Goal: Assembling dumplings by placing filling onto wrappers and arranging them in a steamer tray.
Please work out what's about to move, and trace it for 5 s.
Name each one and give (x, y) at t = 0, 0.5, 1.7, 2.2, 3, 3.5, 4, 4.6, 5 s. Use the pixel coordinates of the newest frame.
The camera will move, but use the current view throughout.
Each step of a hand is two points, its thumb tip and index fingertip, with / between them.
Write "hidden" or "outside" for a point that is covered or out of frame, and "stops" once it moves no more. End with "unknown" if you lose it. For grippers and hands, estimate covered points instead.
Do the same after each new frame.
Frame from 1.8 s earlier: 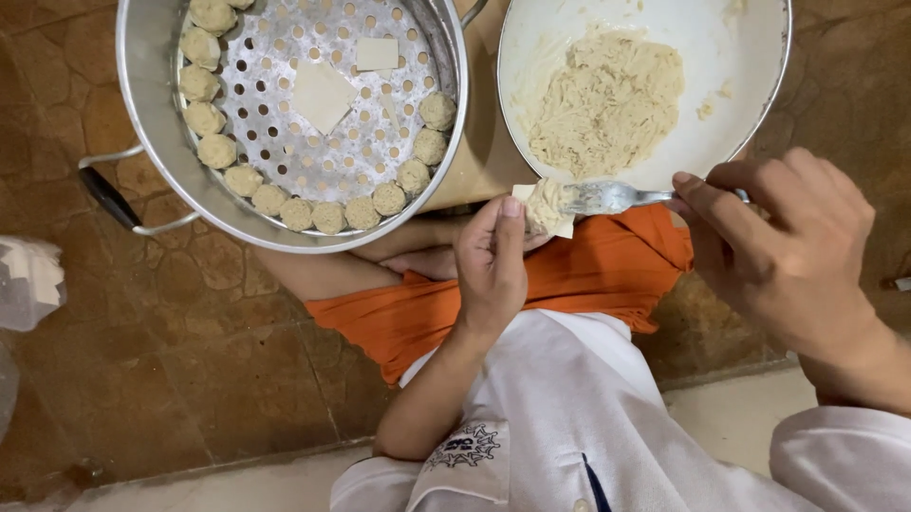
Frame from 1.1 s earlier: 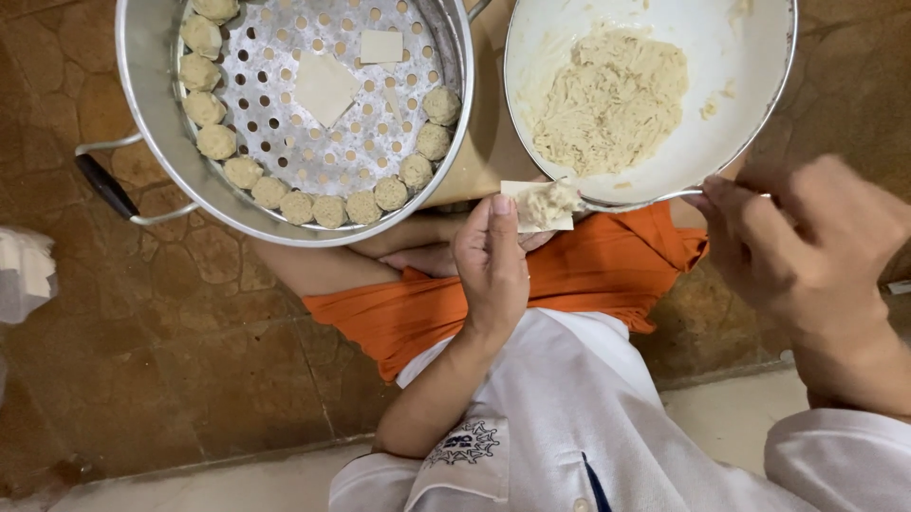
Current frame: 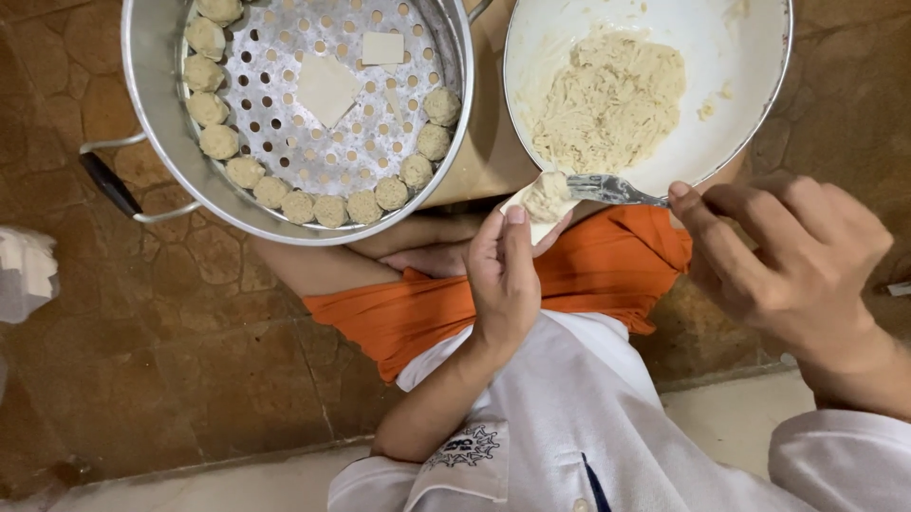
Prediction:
metal fork: (652, 199) (633, 198) (654, 201) (661, 205) (660, 191) (661, 185) (640, 193) (651, 178) (646, 184)
left hand: (519, 210)/(549, 225) (501, 210)/(540, 191) (495, 220)/(530, 203) (513, 208)/(502, 257) (513, 199)/(509, 242) (508, 195)/(507, 237) (497, 196)/(499, 237) (489, 196)/(495, 233) (496, 211)/(533, 204)
right hand: (692, 179)/(677, 194) (658, 187)/(669, 210) (685, 185)/(692, 203) (736, 187)/(699, 186) (743, 166)/(680, 166) (674, 190)/(661, 149) (665, 177)/(709, 224) (693, 156)/(660, 141) (676, 157)/(670, 160)

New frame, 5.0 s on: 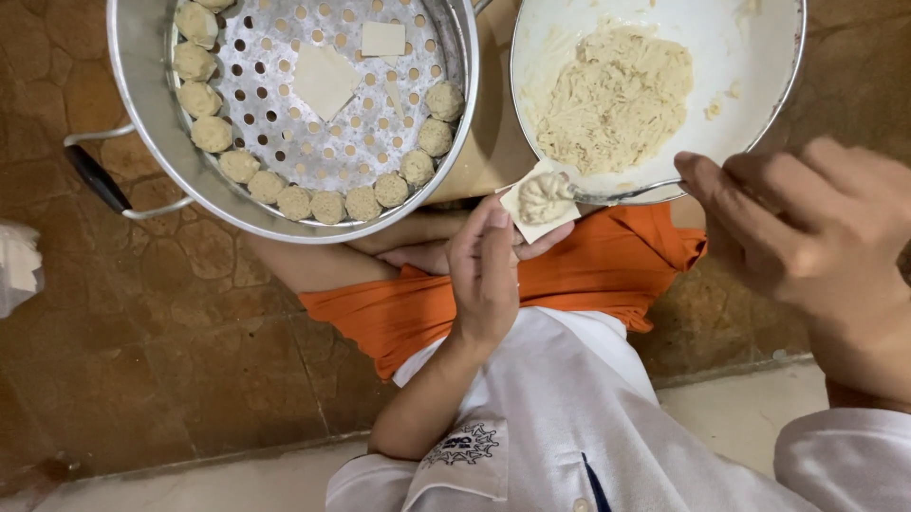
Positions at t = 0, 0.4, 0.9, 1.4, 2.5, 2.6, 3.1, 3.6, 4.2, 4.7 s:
metal fork: (658, 185) (639, 203) (640, 208) (636, 218) (657, 218) (658, 214) (663, 208) (668, 218) (669, 211) (670, 191)
dumpling wrapper with filling: (541, 201) (536, 203) (534, 207) (532, 210) (554, 231) (554, 225) (548, 215) (557, 215) (563, 219) (559, 200)
left hand: (502, 210)/(540, 203) (518, 205)/(556, 179) (506, 206)/(546, 179) (495, 212)/(528, 218) (520, 213)/(519, 257) (518, 210)/(520, 253) (507, 201)/(540, 216) (525, 215)/(554, 188) (540, 209)/(562, 195) (521, 186)/(553, 176)
right hand: (689, 158)/(683, 161) (693, 177)/(648, 183) (645, 204)/(636, 179) (683, 202)/(661, 213) (690, 206)/(660, 199) (706, 197)/(657, 186) (673, 193)/(677, 180) (703, 208)/(714, 196) (679, 209)/(725, 171) (693, 189)/(719, 174)

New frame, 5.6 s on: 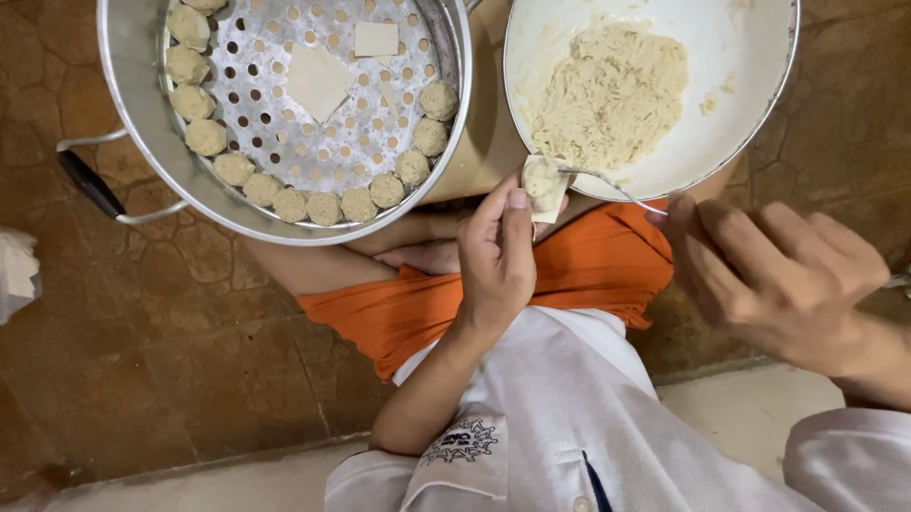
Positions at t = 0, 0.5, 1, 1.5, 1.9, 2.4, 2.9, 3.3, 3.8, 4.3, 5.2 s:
dumpling wrapper with filling: (542, 186) (539, 195) (543, 195) (543, 194) (536, 195) (529, 203) (526, 202) (530, 198) (529, 205) (529, 205) (520, 223)
left hand: (520, 196)/(540, 161) (507, 205)/(527, 177) (523, 189)/(550, 162) (540, 185)/(563, 163) (522, 179)/(554, 178) (509, 179)/(540, 177) (502, 190)/(543, 163) (517, 201)/(540, 149) (505, 185)/(541, 155) (497, 197)/(546, 154) (483, 170)/(550, 163)
right hand: (691, 192)/(688, 219) (701, 181)/(664, 177) (703, 176)/(657, 163) (675, 171)/(643, 165) (694, 172)/(650, 165) (696, 184)/(663, 190) (682, 172)/(653, 173) (676, 177)/(653, 180) (669, 178)/(642, 178) (669, 188)/(664, 189) (647, 199)/(654, 205)

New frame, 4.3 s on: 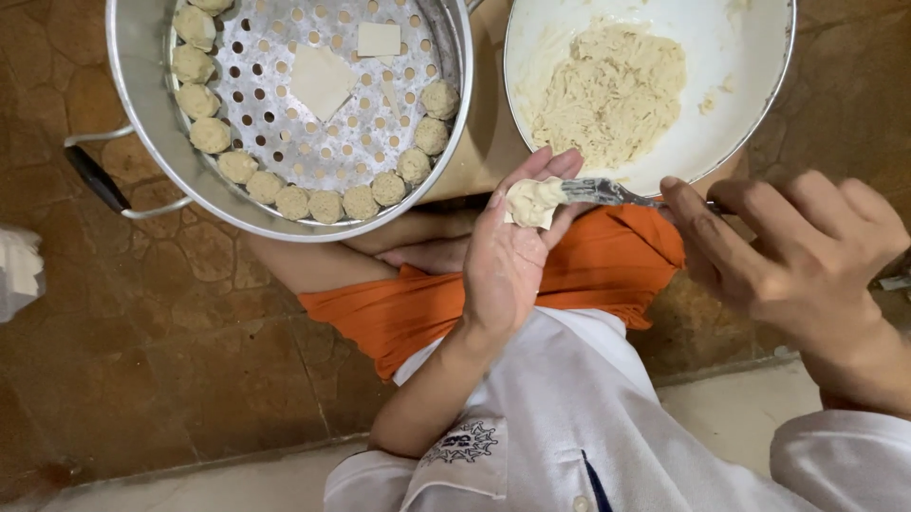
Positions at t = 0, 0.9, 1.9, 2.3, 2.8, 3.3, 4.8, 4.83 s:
metal fork: (642, 201) (631, 213) (624, 218) (626, 226) (622, 243) (613, 240) (612, 249) (610, 250)
dumpling wrapper with filling: (531, 202) (521, 221) (519, 226) (521, 230) (519, 239) (514, 234) (510, 242) (509, 244)
left hand: (499, 194)/(548, 152) (485, 168)/(552, 161) (519, 188)/(539, 155) (516, 201)/(543, 156) (522, 206)/(531, 161) (513, 188)/(532, 160) (479, 194)/(516, 169) (481, 195)/(514, 171)
right hand: (668, 186)/(664, 186) (647, 196)/(654, 202) (638, 199)/(677, 228) (648, 197)/(691, 242) (655, 224)/(678, 249) (636, 213)/(664, 246) (650, 234)/(636, 235) (651, 234)/(638, 235)

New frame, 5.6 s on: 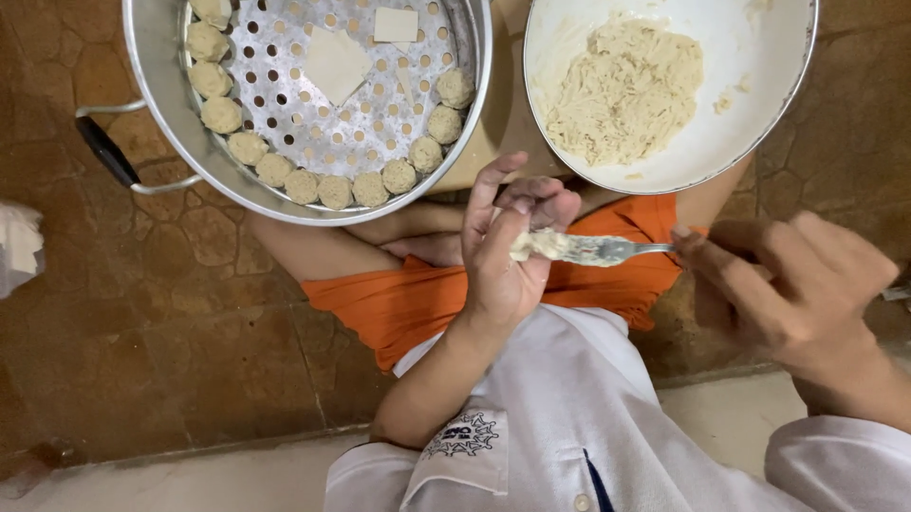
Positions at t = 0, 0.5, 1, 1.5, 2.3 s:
metal fork: (641, 249) (640, 245) (636, 245) (630, 241) (646, 228)
dumpling wrapper with filling: (524, 243) (514, 234) (512, 237) (510, 230) (513, 220)
left hand: (525, 205)/(521, 163) (488, 192)/(522, 164) (510, 197)/(511, 145) (524, 193)/(532, 142) (495, 170)/(525, 145)
right hand: (694, 233)/(690, 240) (676, 231)/(685, 234) (673, 226)/(671, 233) (658, 222)/(668, 234) (749, 215)/(686, 223)

